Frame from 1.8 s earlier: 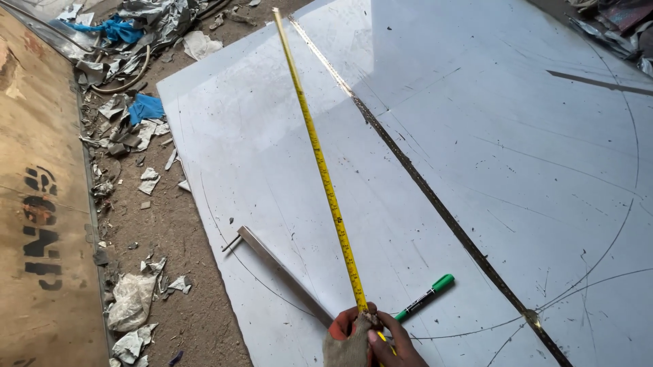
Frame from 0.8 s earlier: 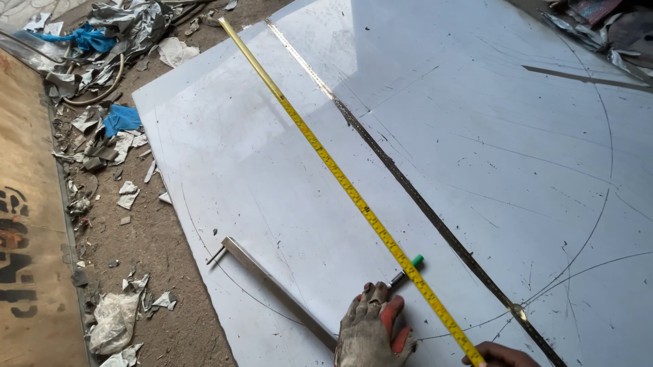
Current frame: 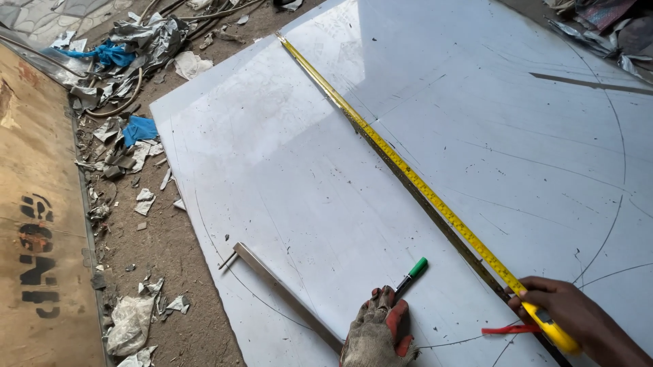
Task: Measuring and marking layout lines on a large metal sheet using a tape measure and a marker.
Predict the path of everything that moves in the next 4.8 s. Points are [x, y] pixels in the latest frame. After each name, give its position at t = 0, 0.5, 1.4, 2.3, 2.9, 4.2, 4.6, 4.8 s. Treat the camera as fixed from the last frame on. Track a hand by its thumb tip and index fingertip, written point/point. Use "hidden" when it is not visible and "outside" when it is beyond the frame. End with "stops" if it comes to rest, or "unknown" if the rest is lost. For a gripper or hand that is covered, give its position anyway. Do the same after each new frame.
yellow tape measure: [418, 183] [411, 161] [404, 146] [417, 156] [442, 172] [448, 181] stops
right hand: [520, 293]/[506, 291] [490, 255]/[481, 250] [514, 251]/[501, 245] [524, 257]/[516, 252] [585, 303]/[590, 310] [617, 329]/[616, 341] stops

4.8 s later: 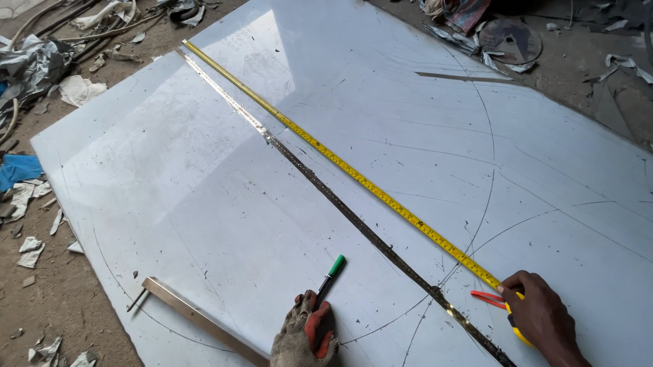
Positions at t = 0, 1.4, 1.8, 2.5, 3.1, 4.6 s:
yellow tape measure: [357, 176] [360, 183] [360, 183] [343, 167] stops
right hand: [505, 287]/[505, 296] [502, 290]/[503, 303] [501, 292]/[501, 302] [502, 298]/[500, 293] [503, 298]/[492, 277] [509, 311]/[468, 269]

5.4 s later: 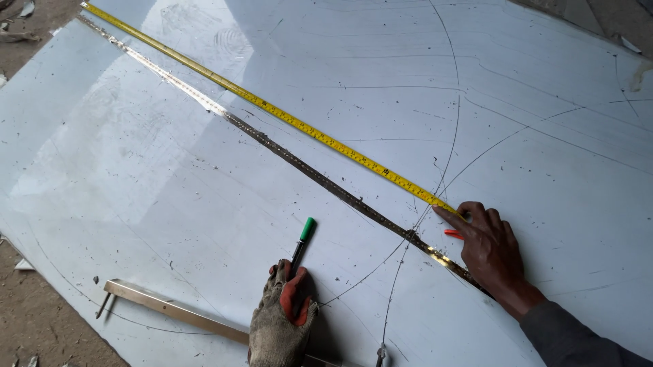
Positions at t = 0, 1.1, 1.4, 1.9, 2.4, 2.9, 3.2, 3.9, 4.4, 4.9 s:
yellow tape measure: [286, 117] [292, 122] [290, 124] [313, 137] [323, 145] [327, 149] [328, 148] [315, 137] [316, 138] [306, 132]
right hand: [484, 238]/[441, 206] [483, 241]/[442, 210] [486, 245]/[442, 211] [487, 244]/[443, 209] [464, 231]/[433, 212] [470, 237]/[444, 215] [473, 238]/[446, 218] [490, 250]/[444, 219] [484, 245]/[447, 225] [476, 238]/[441, 216]

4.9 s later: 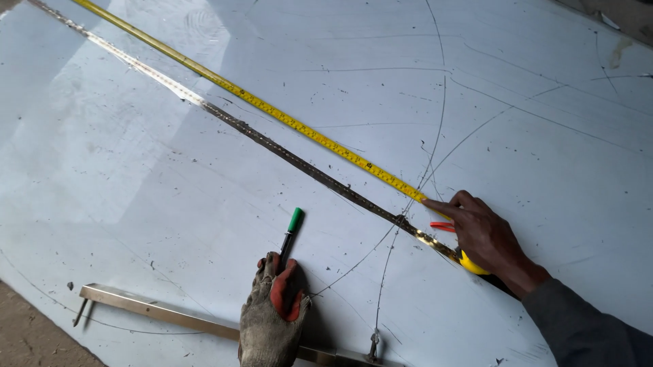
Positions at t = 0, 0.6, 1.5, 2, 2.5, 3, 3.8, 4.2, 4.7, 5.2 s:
yellow tape measure: [286, 119] [293, 121] [298, 125] [302, 127] [302, 127] [303, 130] [312, 144] [316, 153] [318, 159] [323, 167]
right hand: [463, 221]/[428, 201] [468, 224]/[423, 201] [465, 228]/[424, 201] [465, 226]/[425, 201] [466, 228]/[424, 201] [471, 233]/[425, 205] [456, 237]/[422, 224] [448, 236]/[427, 224] [453, 245]/[416, 231] [450, 251]/[412, 237]

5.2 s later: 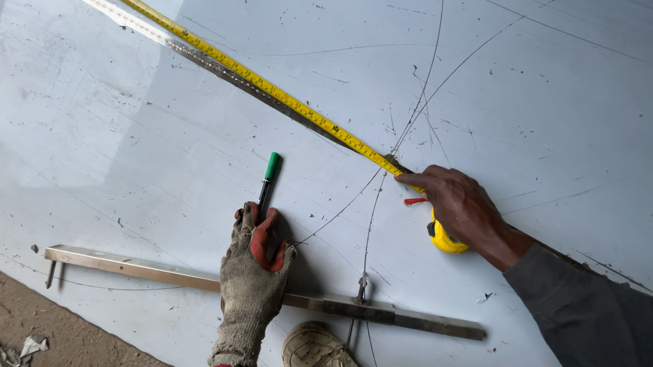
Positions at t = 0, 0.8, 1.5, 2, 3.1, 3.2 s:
yellow tape measure: [298, 106] [297, 132] [295, 155] [288, 162] [270, 51] [270, 48]
marker with green cap: [266, 183] [266, 188] [225, 213] stops
left hand: [284, 249]/[272, 210] [283, 249]/[267, 211] [269, 267]/[232, 234] stops
right hand: [440, 193]/[400, 180] [417, 215]/[385, 202] [397, 238]/[369, 218] [385, 248]/[365, 227] [469, 158]/[459, 158] [466, 151]/[456, 156]

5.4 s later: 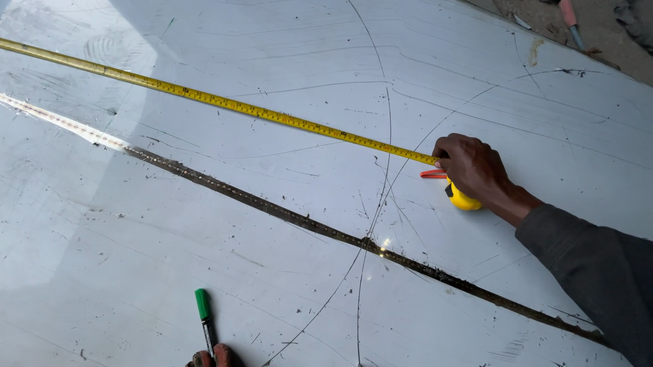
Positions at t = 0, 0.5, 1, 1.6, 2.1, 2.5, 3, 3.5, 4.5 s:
yellow tape measure: [255, 111] [259, 120] [259, 134] [267, 144] [269, 149] [271, 155] [274, 163] [278, 169] [281, 178]
right hand: [441, 163]/[436, 160] [439, 171]/[434, 169] [434, 188]/[435, 192] [436, 200]/[437, 205] [434, 207]/[432, 210] [432, 212]/[431, 216] [429, 222]/[427, 223] [431, 227]/[427, 231] [426, 235]/[425, 240]

